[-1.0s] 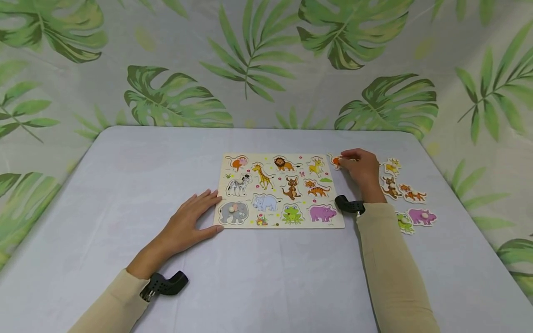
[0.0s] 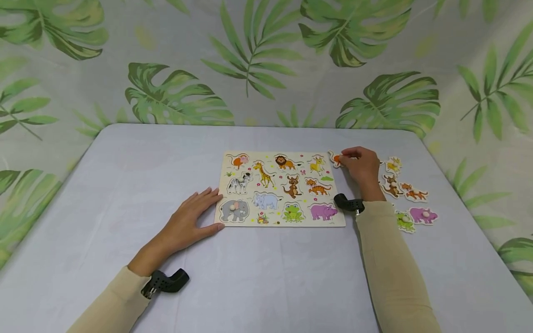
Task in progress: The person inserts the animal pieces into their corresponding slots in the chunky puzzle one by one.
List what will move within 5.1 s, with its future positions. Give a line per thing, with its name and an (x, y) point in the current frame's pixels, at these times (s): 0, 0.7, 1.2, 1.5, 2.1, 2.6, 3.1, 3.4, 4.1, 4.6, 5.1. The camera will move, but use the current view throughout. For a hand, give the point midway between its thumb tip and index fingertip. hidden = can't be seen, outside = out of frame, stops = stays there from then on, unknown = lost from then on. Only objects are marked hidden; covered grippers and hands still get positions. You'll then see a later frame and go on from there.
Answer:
orange monkey puzzle piece: (337, 159) (337, 157) (335, 153) (331, 152) (321, 149) (305, 149) (292, 149) (283, 150) (266, 150) (255, 150) (243, 152)
right hand: (344, 156) (344, 153) (340, 149) (337, 147) (326, 145) (311, 144) (298, 144) (290, 145) (272, 145) (261, 145) (250, 147)

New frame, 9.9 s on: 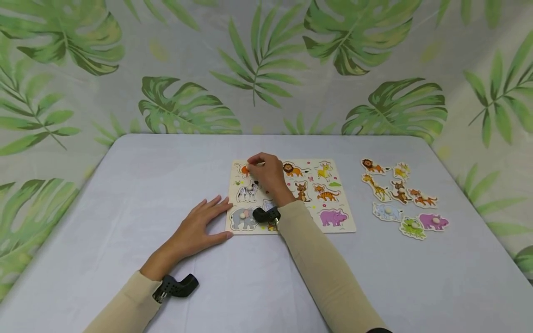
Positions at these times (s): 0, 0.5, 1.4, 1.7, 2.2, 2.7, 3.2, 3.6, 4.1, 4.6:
right hand: (252, 164) (255, 159) (278, 143) (299, 141) (334, 138) (350, 136) (369, 135) (374, 138) (377, 145) (377, 152)

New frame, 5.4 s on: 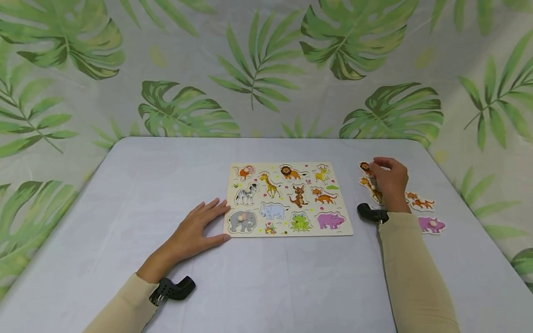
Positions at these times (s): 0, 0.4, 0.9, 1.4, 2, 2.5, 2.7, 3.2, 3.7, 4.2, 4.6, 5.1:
lion puzzle piece: (368, 169) (367, 168) (368, 169) (368, 168) (368, 169) (368, 168) (369, 168) (366, 166) (358, 164) (350, 159) (342, 156) (327, 159)
right hand: (375, 161) (374, 162) (374, 163) (374, 164) (374, 164) (375, 163) (375, 163) (372, 160) (363, 159) (355, 155) (346, 152) (332, 155)

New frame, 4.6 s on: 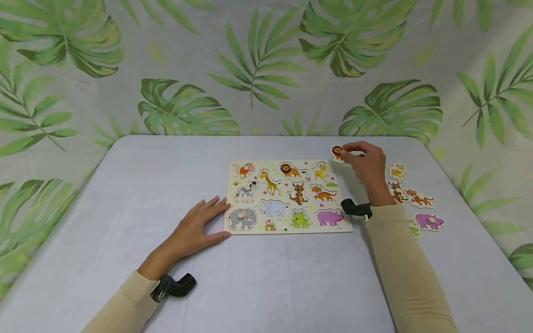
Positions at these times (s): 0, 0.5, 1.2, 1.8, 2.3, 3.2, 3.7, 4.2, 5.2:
lion puzzle piece: (341, 154) (326, 156) (311, 152) (296, 154) (291, 161) (288, 168) stops
right hand: (345, 150) (331, 152) (316, 149) (302, 151) (296, 157) (294, 164) stops

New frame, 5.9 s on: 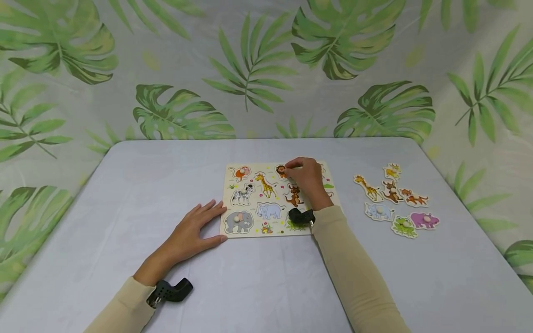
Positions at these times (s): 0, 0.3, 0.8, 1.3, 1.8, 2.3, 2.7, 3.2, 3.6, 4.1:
right hand: (288, 169) (289, 167) (294, 162) (306, 154) (329, 153) (346, 152) (355, 150) (377, 148) (390, 149) (399, 151)

